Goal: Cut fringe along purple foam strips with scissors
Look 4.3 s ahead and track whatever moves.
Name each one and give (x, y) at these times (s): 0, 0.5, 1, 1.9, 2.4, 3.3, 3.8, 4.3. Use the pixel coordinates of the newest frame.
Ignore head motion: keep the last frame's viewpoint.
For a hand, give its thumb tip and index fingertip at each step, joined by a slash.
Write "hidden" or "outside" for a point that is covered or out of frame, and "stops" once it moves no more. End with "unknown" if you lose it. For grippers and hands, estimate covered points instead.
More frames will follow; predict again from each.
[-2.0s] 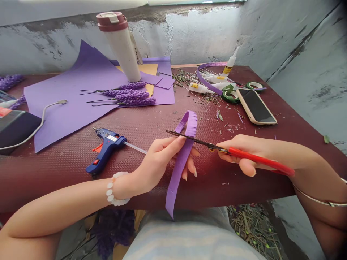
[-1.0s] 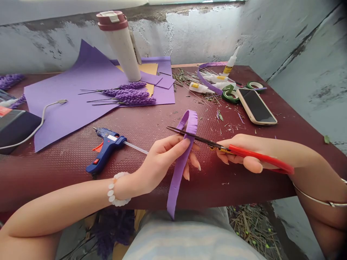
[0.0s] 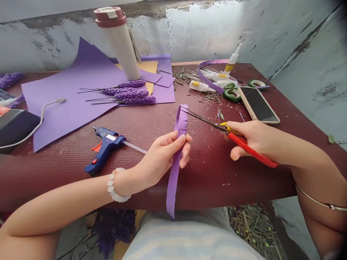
red and yellow handled scissors: (224, 130) (224, 134) (209, 142) (208, 141) (218, 126) (229, 101) (251, 89) (298, 65)
fringed purple foam strip: (178, 150) (182, 145) (194, 149) (195, 149) (189, 145) (200, 127) hidden hidden
left hand: (200, 134)/(189, 144) (205, 140)/(191, 148) (220, 154)/(199, 167) (219, 155)/(198, 169) (218, 150)/(199, 156) (226, 126)/(206, 133) unknown
right hand: (212, 156)/(231, 143) (209, 158)/(229, 141) (192, 160)/(199, 152) (188, 163)/(199, 153) (195, 138)/(208, 148) (209, 111)/(219, 120) unknown

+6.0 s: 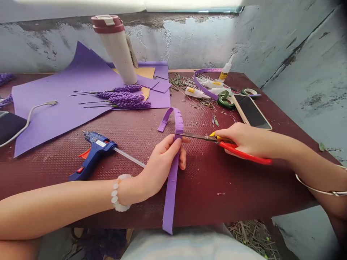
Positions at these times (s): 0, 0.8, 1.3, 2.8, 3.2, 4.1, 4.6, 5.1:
red and yellow handled scissors: (217, 140) (209, 143) (210, 142) (214, 146) (214, 147) (220, 151) stops
fringed purple foam strip: (177, 148) (178, 152) (179, 152) (179, 157) (179, 158) stops
left hand: (187, 136)/(186, 144) (193, 137)/(183, 157) (196, 137)/(186, 158) (200, 141)/(189, 155) (201, 144)/(190, 155) (197, 145)/(192, 159) stops
right hand: (217, 148)/(222, 150) (212, 149)/(211, 148) (213, 150)/(212, 148) (216, 150)/(214, 150) (215, 152)/(218, 152) (226, 174)/(233, 159) (215, 182)/(231, 162) (219, 180)/(233, 163)

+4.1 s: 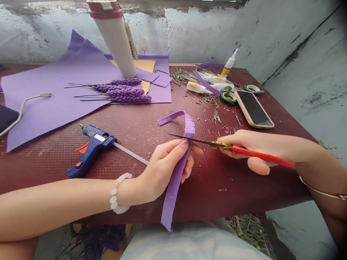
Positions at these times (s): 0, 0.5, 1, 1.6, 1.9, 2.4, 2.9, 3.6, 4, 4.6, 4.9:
red and yellow handled scissors: (225, 147) (223, 147) (224, 147) (227, 151) (224, 150) (223, 150) (223, 150) (223, 151) (222, 150) (215, 142) (215, 142)
left hand: (205, 139)/(198, 155) (208, 135)/(196, 156) (208, 138)/(196, 156) (215, 142)/(198, 163) (212, 140)/(197, 162) (210, 137)/(196, 160) (210, 137)/(197, 161) (209, 140)/(198, 164) (208, 139)/(198, 162) (196, 137)/(186, 155) (194, 139)/(186, 158)
right hand: (231, 170)/(239, 155) (221, 178)/(236, 158) (226, 176)/(238, 159) (224, 182)/(241, 163) (224, 181)/(238, 159) (227, 178)/(238, 162) (226, 175)/(236, 165) (227, 183)/(227, 161) (222, 181)/(227, 159) (206, 179)/(218, 146) (205, 178)/(215, 146)

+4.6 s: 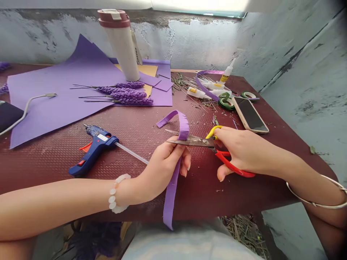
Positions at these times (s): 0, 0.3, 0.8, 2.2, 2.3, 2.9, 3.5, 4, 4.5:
red and yellow handled scissors: (213, 144) (213, 145) (214, 147) (220, 151) (220, 152) (220, 151) (218, 151) (224, 152) (216, 144)
left hand: (196, 139)/(186, 155) (194, 141)/(187, 158) (203, 139)/(186, 157) (214, 141)/(197, 160) (212, 141)/(196, 160) (211, 140)/(196, 159) (208, 141)/(195, 157) (210, 142)/(198, 161) (193, 134)/(184, 151)
right hand: (203, 178)/(216, 148) (202, 177)/(213, 148) (203, 174)/(219, 150) (219, 180)/(231, 160) (220, 184)/(231, 161) (222, 179)/(231, 161) (217, 176)/(230, 163) (221, 177)/(232, 164) (209, 176)/(219, 150)

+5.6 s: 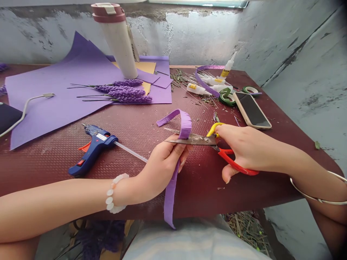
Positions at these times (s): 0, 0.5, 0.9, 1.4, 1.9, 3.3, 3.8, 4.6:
red and yellow handled scissors: (215, 142) (216, 144) (216, 145) (216, 146) (219, 147) (223, 148) stops
left hand: (199, 136)/(185, 154) (201, 137)/(185, 156) (202, 137)/(187, 157) (201, 138)/(188, 156) (200, 137)/(191, 154) (207, 138)/(198, 156) (209, 137)/(197, 156) (213, 137)/(199, 157)
right hand: (207, 179)/(218, 146) (210, 181)/(222, 147) (208, 178)/(223, 148) (208, 175)/(224, 150) (217, 174)/(226, 160) (228, 173)/(237, 160) (225, 176)/(239, 159) (225, 174)/(236, 162)

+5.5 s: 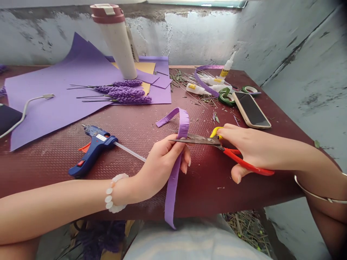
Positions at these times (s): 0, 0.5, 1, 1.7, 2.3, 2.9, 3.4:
red and yellow handled scissors: (219, 143) (216, 143) (216, 144) (219, 146) (226, 146) (224, 147) (223, 148)
left hand: (192, 137)/(185, 154) (200, 141)/(190, 155) (196, 141)/(188, 158) (211, 137)/(186, 166) (210, 140)/(200, 156) (211, 141)/(196, 159) (208, 143)/(197, 157)
right hand: (221, 180)/(215, 149) (212, 181)/(214, 148) (207, 181)/(222, 147) (211, 180)/(227, 152) (225, 171)/(236, 160) (229, 175)/(240, 156) (228, 174)/(238, 165)

